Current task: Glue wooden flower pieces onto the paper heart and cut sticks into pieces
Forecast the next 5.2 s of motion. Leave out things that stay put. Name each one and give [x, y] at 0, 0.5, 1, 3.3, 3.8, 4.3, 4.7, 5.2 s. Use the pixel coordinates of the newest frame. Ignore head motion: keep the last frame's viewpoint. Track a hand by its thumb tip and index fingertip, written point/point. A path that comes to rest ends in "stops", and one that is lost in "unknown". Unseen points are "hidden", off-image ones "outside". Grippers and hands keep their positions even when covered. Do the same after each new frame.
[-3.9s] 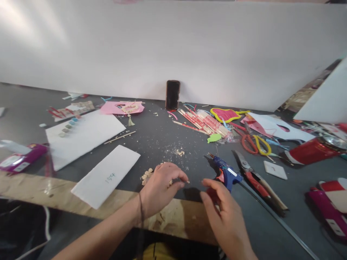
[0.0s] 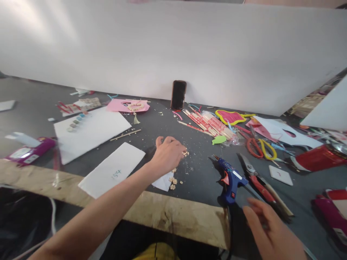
blue hot glue gun: [230, 176] [232, 178] [230, 200] hidden hidden hidden [211, 194] [209, 193]
left hand: [181, 154]/[185, 156] [183, 152]/[186, 156] [182, 166]/[185, 168] [180, 179]/[180, 178] [180, 179]/[180, 179] [179, 175]/[178, 178] [178, 177]/[180, 175] [175, 175]/[177, 176]

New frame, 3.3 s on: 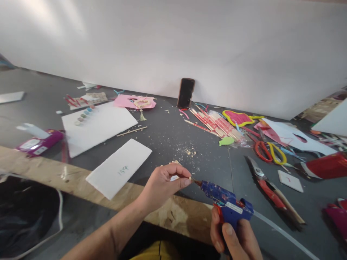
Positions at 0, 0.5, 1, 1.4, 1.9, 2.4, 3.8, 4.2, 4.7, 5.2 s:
blue hot glue gun: hidden hidden hidden [224, 198] [222, 196] [235, 180] stops
tiny wooden stick piece: [190, 178] [190, 178] [191, 177] [190, 176] [188, 177] hidden [187, 195] [188, 197] [189, 201] [190, 201]
tiny wooden stick piece: hidden hidden hidden hidden [187, 182] [187, 182] [189, 196] [189, 198] [191, 202] [191, 203]
left hand: [190, 180]/[189, 178] [190, 180]/[189, 179] [189, 176]/[188, 178] [188, 177]/[190, 175] [185, 175]/[187, 176] [179, 179]/[180, 181] [183, 190]/[187, 194] [182, 192]/[187, 197] [183, 194]/[189, 200] [182, 195]/[190, 201]

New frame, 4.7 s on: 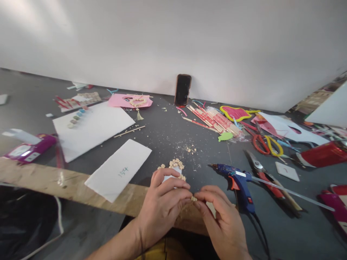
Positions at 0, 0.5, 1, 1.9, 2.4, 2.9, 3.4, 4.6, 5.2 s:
tiny wooden stick piece: [193, 198] [194, 198] [194, 198] [194, 197] [195, 199] [196, 198] [195, 198] [203, 186] [210, 171]
tiny wooden stick piece: [195, 199] [195, 200] [195, 199] [196, 198] [196, 200] [197, 198] [196, 199] [203, 186] [211, 172]
left hand: [186, 192]/[193, 197] [186, 192]/[194, 198] [186, 191]/[196, 196] [186, 191]/[194, 196] [186, 193]/[195, 197] [187, 190]/[196, 189] [188, 193]/[194, 197] [180, 184]/[185, 181] [185, 154]/[187, 156]
right hand: [199, 200]/[194, 200] [200, 201]/[196, 201] [199, 200]/[196, 200] [200, 202]/[195, 195] [199, 202]/[195, 204] [200, 201]/[196, 203] [200, 201]/[195, 201] [207, 189]/[204, 188] [211, 183]/[204, 173]

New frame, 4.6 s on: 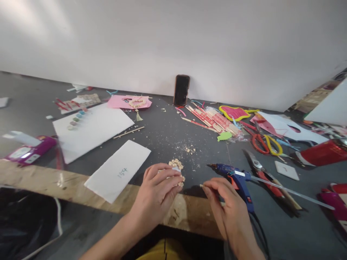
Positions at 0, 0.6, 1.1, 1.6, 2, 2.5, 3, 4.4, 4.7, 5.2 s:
blue hot glue gun: [236, 176] [236, 176] [236, 176] [236, 176] [236, 176] [236, 176] [236, 176] [238, 197] [237, 198] [235, 199]
tiny wooden stick piece: [201, 186] [207, 172] stops
tiny wooden stick piece: [202, 186] [208, 172] stops
tiny wooden stick piece: hidden hidden hidden hidden [190, 153] [194, 173] [192, 180] [194, 180] stops
left hand: [179, 184]/[184, 181] [184, 154]/[186, 156] [188, 149]/[187, 153] [187, 148]/[189, 153] [187, 154]/[192, 155] [190, 173]/[195, 175] [187, 179]/[194, 182] [191, 179]/[194, 182] stops
right hand: [205, 189]/[203, 188] [210, 183]/[203, 173] [223, 193]/[216, 181] [224, 203]/[215, 192] [223, 200]/[215, 191] [217, 177]/[211, 170] [212, 182]/[209, 181] [246, 208]/[233, 203] [245, 210]/[232, 213] [242, 210]/[234, 221]

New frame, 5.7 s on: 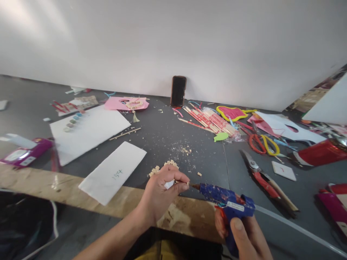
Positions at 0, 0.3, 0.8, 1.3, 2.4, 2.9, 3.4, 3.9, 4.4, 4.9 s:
blue hot glue gun: [227, 201] [227, 202] [238, 172] [232, 173] stops
tiny wooden stick piece: [200, 174] [200, 174] [200, 174] [200, 174] [193, 175] [184, 204] [184, 199] stops
tiny wooden stick piece: [200, 175] [200, 175] [200, 175] [200, 175] [193, 175] [184, 204] [184, 200] stops
tiny wooden stick piece: [188, 184] [188, 184] [183, 186] [180, 188] [182, 191] [182, 196] [184, 197] stops
left hand: [186, 182]/[188, 184] [186, 181]/[187, 183] [180, 185]/[183, 187] [177, 186]/[180, 188] [181, 189]/[184, 191] [185, 196]/[185, 195] [185, 196]/[184, 194] [185, 189]/[182, 191] [186, 195]/[185, 194] [187, 196]/[187, 196]

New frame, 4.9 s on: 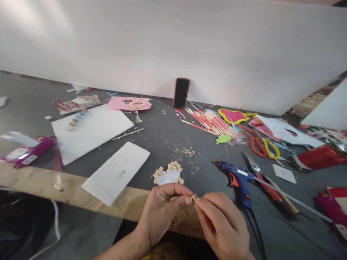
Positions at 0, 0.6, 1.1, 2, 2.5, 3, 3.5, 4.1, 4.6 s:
tiny wooden stick piece: [194, 199] [196, 200] [195, 204] [194, 205] [196, 201] [197, 201] [196, 201] [197, 201] [205, 194]
tiny wooden stick piece: [194, 199] [197, 201] [196, 204] [195, 206] [196, 202] [197, 202] [197, 202] [197, 202] [205, 195]
tiny wooden stick piece: [193, 197] [195, 200] [195, 203] [194, 204] [194, 202] [196, 203] [195, 202] [196, 202] [204, 195]
left hand: [194, 197]/[193, 197] [194, 196]/[196, 199] [195, 198]/[195, 204] [193, 197]/[193, 206] [193, 197]/[195, 204] [195, 201]/[196, 204] [195, 200]/[195, 204] [196, 200]/[196, 205] [197, 196]/[199, 197]
right hand: [201, 206]/[194, 200] [203, 206]/[199, 203] [201, 207]/[197, 204] [201, 207]/[197, 205] [202, 208]/[203, 205] [202, 208]/[198, 207] [202, 208]/[198, 207] [202, 209]/[199, 208] [209, 200]/[206, 198]

